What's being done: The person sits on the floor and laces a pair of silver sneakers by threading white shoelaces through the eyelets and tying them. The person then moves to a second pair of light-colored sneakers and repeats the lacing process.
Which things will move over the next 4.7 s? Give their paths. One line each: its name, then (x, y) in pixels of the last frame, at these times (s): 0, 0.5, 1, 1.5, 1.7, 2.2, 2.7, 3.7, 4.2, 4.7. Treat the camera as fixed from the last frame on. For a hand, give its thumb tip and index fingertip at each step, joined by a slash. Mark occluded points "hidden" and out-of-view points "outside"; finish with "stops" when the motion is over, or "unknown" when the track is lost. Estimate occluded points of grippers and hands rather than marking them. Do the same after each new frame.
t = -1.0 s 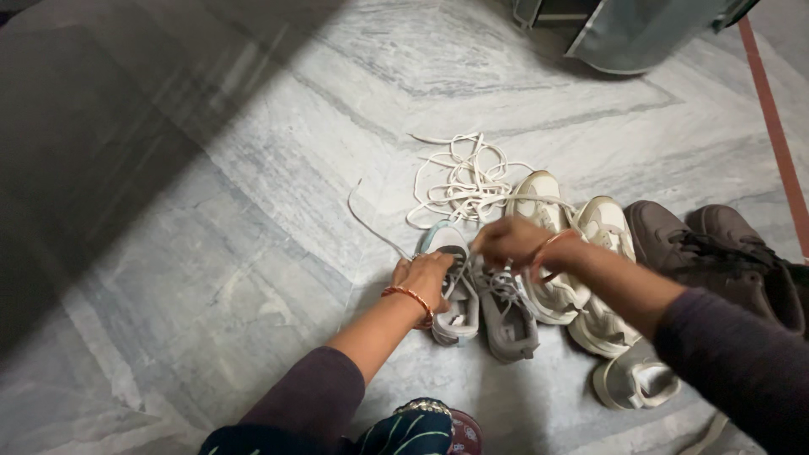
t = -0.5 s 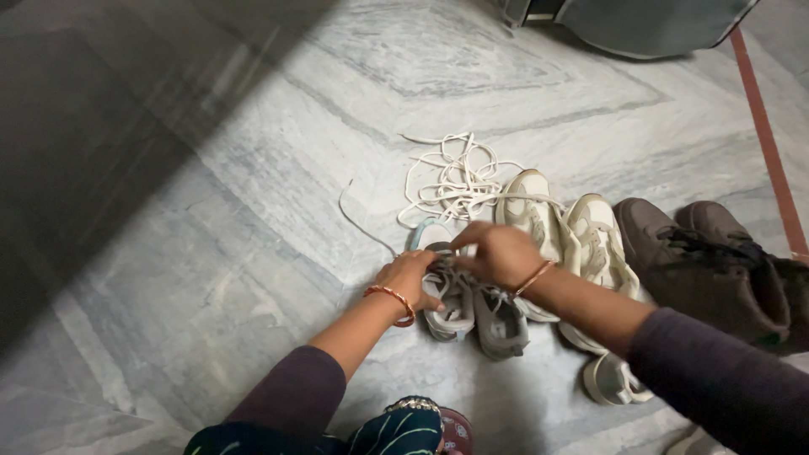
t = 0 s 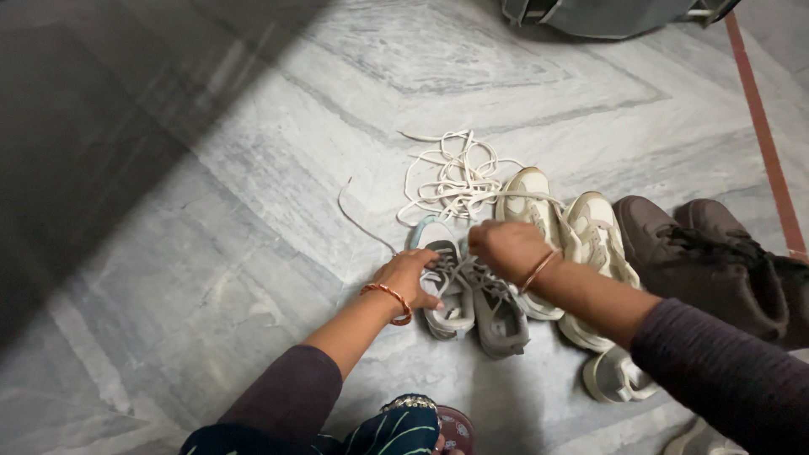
left hand: (438, 307)/(434, 257) (437, 299)/(435, 264) (439, 287)/(432, 261) (439, 284)/(433, 261) (437, 283)/(430, 262) (435, 285)/(430, 261) (431, 281)/(428, 273) (447, 286)/(445, 269) (420, 252)/(418, 261) (436, 226)/(423, 237)
right hand: (476, 254)/(476, 247) (448, 279)/(445, 272) (502, 222)/(497, 221) (463, 274)/(456, 255) (448, 282)/(439, 269) (542, 216)/(536, 214) (453, 301)/(471, 291) (459, 272)/(468, 277) (461, 276)/(472, 279) (461, 281)/(473, 276)

